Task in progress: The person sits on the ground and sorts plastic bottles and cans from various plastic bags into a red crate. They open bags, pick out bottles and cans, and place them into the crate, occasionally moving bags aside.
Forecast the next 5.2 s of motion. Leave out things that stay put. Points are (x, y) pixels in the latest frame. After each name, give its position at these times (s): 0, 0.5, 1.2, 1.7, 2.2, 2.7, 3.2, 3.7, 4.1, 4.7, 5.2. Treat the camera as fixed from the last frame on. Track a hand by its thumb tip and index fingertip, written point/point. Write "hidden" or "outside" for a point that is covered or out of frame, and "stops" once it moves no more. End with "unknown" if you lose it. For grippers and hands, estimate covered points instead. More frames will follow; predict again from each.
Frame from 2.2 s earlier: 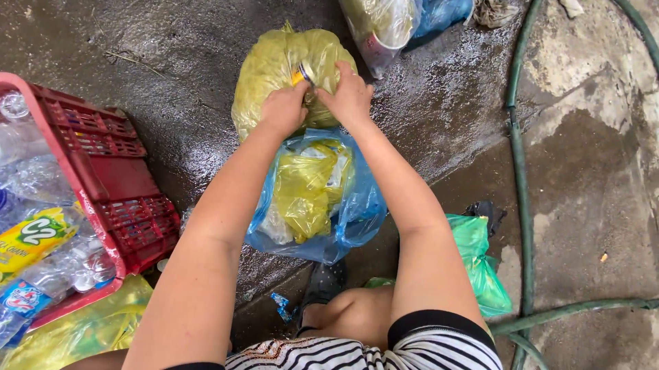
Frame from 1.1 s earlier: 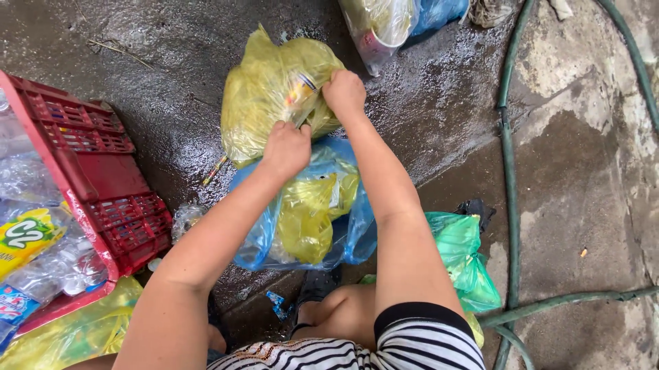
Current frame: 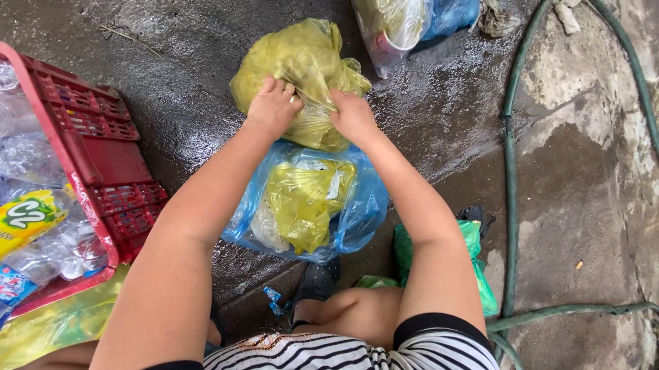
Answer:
full knotted yellow plastic bag: (299, 80) (316, 55) (358, 32) (346, 60) (298, 82) (261, 106) (240, 135) (236, 141) (238, 148) (221, 133) (230, 121)
clear plastic bag with pink cup and waste: (391, 29) (391, 29) (391, 29) (391, 29) (391, 29) (391, 29) (359, 46) (359, 132) stops
small knotted blue plastic bag: (451, 16) (451, 16) (451, 16) (451, 16) (451, 16) (451, 16) (451, 16) (436, 8) (412, 37) (428, 21) (400, 72)
left hand: (288, 110)/(298, 97) (273, 120)/(284, 94) (246, 114)/(220, 57) unknown
right hand: (334, 111)/(328, 91) (323, 121)/(315, 102) (361, 86)/(359, 75) (356, 94)/(357, 82) (330, 103)/(331, 98) (345, 88)/(356, 61) (356, 98)/(353, 91) (392, 63)/(395, 59) (380, 83)/(384, 80) (379, 175)/(378, 174) (353, 131)/(349, 113)

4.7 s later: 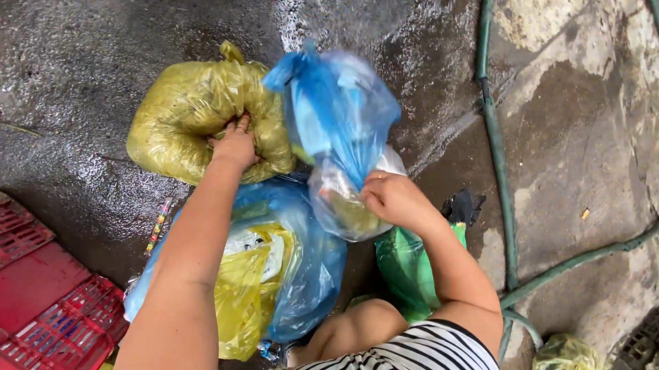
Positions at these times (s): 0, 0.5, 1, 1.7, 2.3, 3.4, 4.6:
full knotted yellow plastic bag: (211, 118) (215, 103) (204, 93) (220, 85) stops
small knotted blue plastic bag: (338, 111) (351, 92) (368, 86) (335, 182) (332, 212) (115, 327) outside
left hand: (259, 162)/(257, 132) (267, 161)/(258, 121) (277, 131)/(231, 82) (289, 159)/(288, 126) (316, 191)/(326, 180) (105, 175)/(116, 179) (19, 286)/outside
right hand: (366, 198)/(365, 194) (335, 114)/(325, 93) (421, 80)/(423, 70) (355, 189)/(360, 176) (354, 144)/(370, 135) unknown

